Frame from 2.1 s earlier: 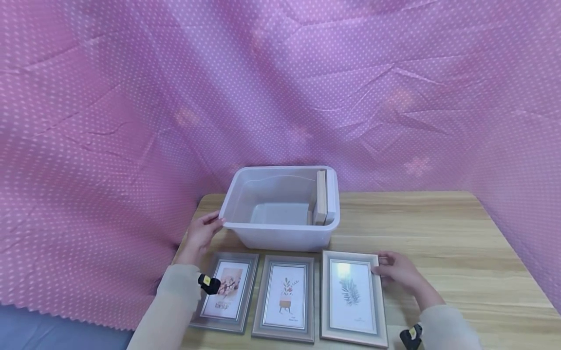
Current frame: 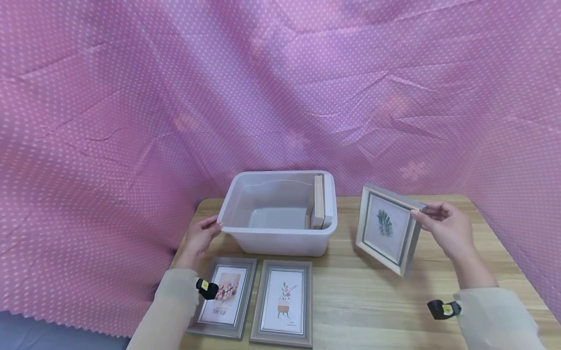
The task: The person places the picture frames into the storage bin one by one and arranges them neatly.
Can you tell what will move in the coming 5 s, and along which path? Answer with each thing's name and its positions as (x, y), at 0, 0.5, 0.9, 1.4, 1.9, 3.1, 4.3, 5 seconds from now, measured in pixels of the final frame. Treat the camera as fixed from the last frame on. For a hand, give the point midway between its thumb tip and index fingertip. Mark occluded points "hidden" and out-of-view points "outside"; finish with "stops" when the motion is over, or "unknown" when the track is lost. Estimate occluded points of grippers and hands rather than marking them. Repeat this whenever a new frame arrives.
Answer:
picture frame with green leaf print: (387, 228) (380, 197) (372, 171) (359, 149) (336, 139) (299, 176) (298, 197) (303, 201)
right hand: (412, 209) (402, 188) (396, 169) (380, 153) (356, 146) (307, 182) (295, 206) (298, 213)

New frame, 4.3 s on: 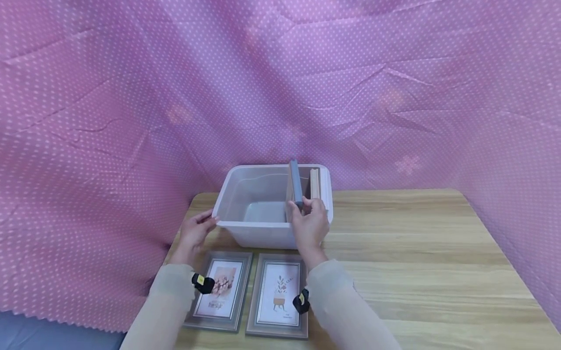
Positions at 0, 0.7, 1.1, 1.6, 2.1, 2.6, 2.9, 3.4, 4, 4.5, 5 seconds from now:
picture frame with green leaf print: (294, 192) (299, 196) (301, 196) stops
right hand: (291, 201) (294, 207) (295, 209) (297, 211) (299, 212) (301, 210) (303, 203) (320, 193) (331, 187) (328, 196) (325, 199)

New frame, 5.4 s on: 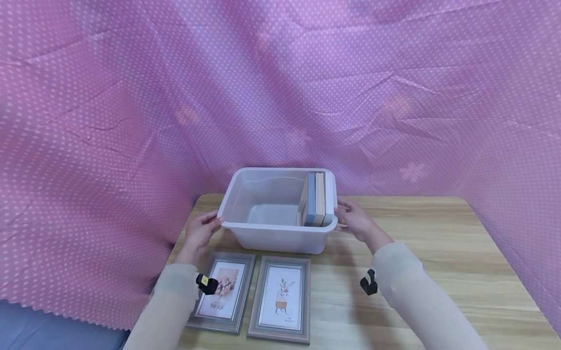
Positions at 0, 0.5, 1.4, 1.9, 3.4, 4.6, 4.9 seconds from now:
left hand: (215, 215) (215, 215) (214, 215) (206, 220) (227, 248) (232, 255) (233, 257)

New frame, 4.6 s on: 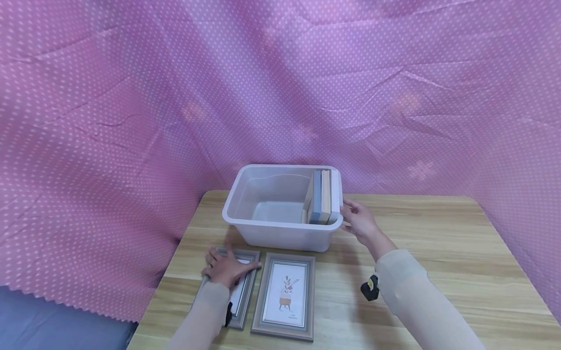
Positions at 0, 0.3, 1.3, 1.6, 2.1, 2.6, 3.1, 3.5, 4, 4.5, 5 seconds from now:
gray picture frame with pink flower photo: (226, 287) (226, 287) (222, 285) (219, 281) (214, 272) (207, 253) (195, 228) (199, 205) (208, 169) (222, 161) (250, 171)
left hand: (237, 251) (238, 253) (233, 250) (229, 248) (220, 243) (208, 235) (198, 220) (199, 205) (210, 174) (229, 166) (255, 171)

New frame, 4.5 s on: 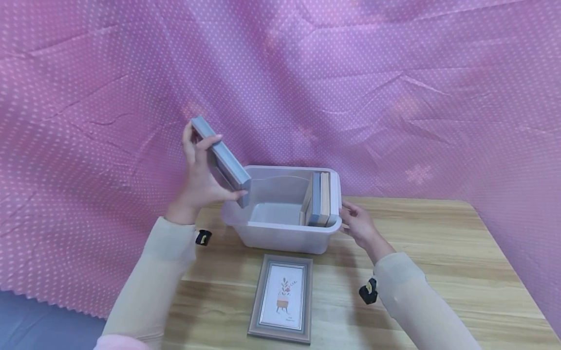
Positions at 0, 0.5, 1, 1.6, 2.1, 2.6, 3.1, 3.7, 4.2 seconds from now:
gray picture frame with pink flower photo: (221, 163) (249, 169) (268, 180) (282, 188) (286, 193) (291, 199) (296, 200) (300, 199) (302, 199)
left hand: (228, 166) (253, 170) (272, 177) (284, 187) (287, 195) (291, 201) (296, 201) (299, 202) (300, 203)

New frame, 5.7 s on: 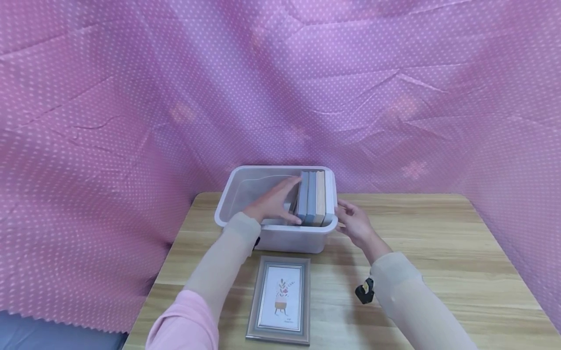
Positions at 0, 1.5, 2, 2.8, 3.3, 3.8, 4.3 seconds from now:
left hand: (297, 199) (257, 238) (267, 264) (282, 279) (287, 275) (287, 271) (287, 269)

